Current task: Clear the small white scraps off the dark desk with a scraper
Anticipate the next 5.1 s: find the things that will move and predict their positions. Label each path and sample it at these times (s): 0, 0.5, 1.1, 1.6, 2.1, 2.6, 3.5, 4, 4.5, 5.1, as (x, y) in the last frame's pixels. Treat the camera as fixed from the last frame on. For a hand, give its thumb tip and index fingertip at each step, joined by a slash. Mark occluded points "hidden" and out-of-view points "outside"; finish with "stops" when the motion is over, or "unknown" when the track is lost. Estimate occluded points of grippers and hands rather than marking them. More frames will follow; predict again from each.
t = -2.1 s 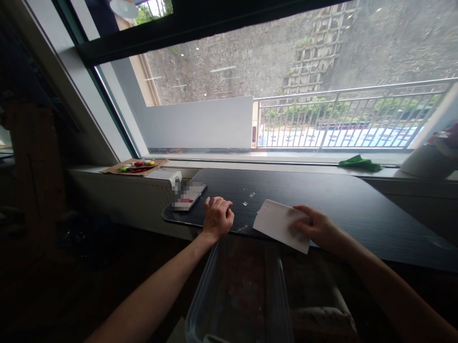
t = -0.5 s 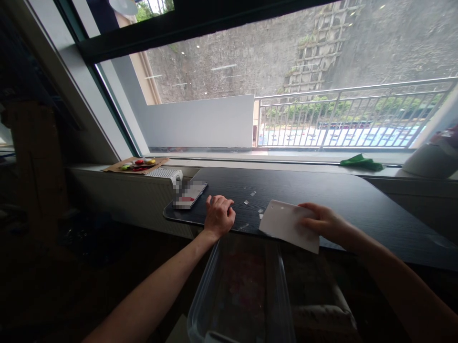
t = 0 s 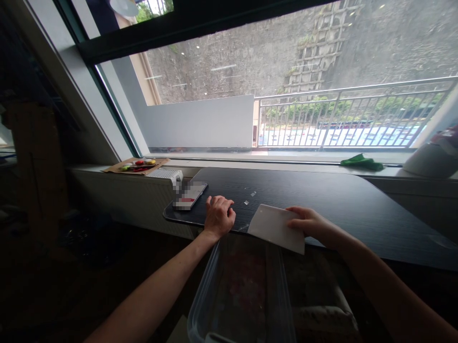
white plastic scraper: (277, 228) (271, 221) (272, 221) (302, 211) (295, 222) (287, 228) (295, 214) (311, 219) (300, 209) (304, 216)
small white scrap: (261, 216) (261, 216) (261, 216) (261, 216) (261, 216) (261, 216) (268, 218) (280, 225) (278, 224) (284, 234)
right hand: (288, 224)/(280, 215) (281, 219)/(271, 209) (284, 222)/(271, 214) (316, 210)/(307, 196) (307, 220)/(299, 208) (298, 224)/(289, 213) (306, 212)/(295, 199) (321, 214)/(307, 201) (310, 206)/(301, 194) (313, 215)/(300, 202)

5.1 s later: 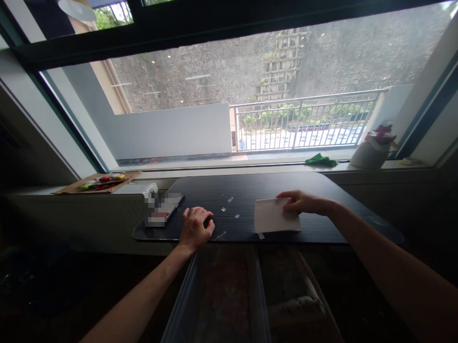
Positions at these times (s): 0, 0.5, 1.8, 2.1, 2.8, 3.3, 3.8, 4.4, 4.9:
white plastic scraper: (277, 215) (287, 218) (242, 200) (278, 208) (260, 204) (278, 204) (281, 204) (279, 206) (288, 217)
right hand: (283, 213)/(272, 202) (294, 215)/(282, 204) (249, 198)/(243, 189) (283, 207)/(276, 200) (266, 202)/(258, 196) (284, 200)/(274, 193) (287, 201)/(278, 195) (291, 200)/(283, 199) (296, 209)/(293, 208)

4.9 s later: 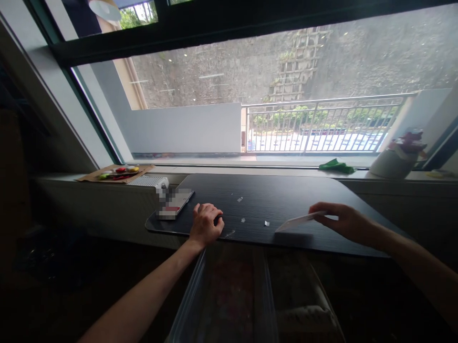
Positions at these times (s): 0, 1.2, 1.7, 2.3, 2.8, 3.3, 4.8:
white plastic scraper: (299, 222) (287, 218) (295, 223) (288, 207) (251, 197) (239, 195) (269, 219)
small white scrap: (267, 223) (270, 234) (278, 243) hidden hidden hidden hidden
right hand: (309, 215)/(305, 213) (294, 216)/(282, 203) (303, 221)/(289, 207) (294, 208)/(288, 194) (253, 188)/(255, 186) (247, 197)/(242, 192) (278, 219)/(270, 205)

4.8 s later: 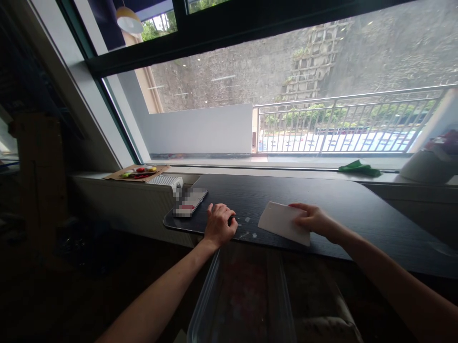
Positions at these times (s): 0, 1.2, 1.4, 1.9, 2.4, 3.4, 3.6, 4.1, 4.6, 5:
white plastic scraper: (284, 222) (282, 228) (278, 216) (278, 212) (275, 217) (276, 228) (276, 232) (257, 215) (259, 222) (262, 224)
left hand: (232, 219)/(237, 218) (233, 219)/(237, 218) (232, 219)/(237, 218) (233, 219)/(237, 217) (233, 219)/(237, 217) (233, 219)/(237, 218) (233, 219)/(237, 218) (226, 212)/(233, 208) stops
right hand: (295, 222)/(285, 207) (292, 227)/(282, 211) (287, 217)/(281, 201) (286, 213)/(279, 197) (282, 215)/(273, 200) (283, 226)/(274, 210) (283, 226)/(273, 211) (265, 215)/(258, 200) (267, 222)/(259, 206) (270, 224)/(260, 208)

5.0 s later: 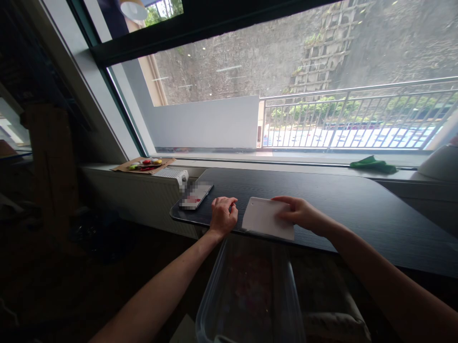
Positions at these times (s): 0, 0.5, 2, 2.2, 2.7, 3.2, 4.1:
white plastic scraper: (268, 218) (272, 220) (281, 211) stops
fabric-lined wicker basket: (330, 303) (330, 303) (330, 303) (330, 303) (349, 324) outside (357, 202)
left hand: (233, 207)/(239, 203) (233, 207)/(239, 204) (265, 226)/(268, 220) stops
right hand: (277, 219)/(267, 203) (280, 220)/(271, 204) (333, 240)/(320, 239) (332, 266)/(333, 275) (367, 291)/(367, 302) outside (376, 191)/(384, 197)

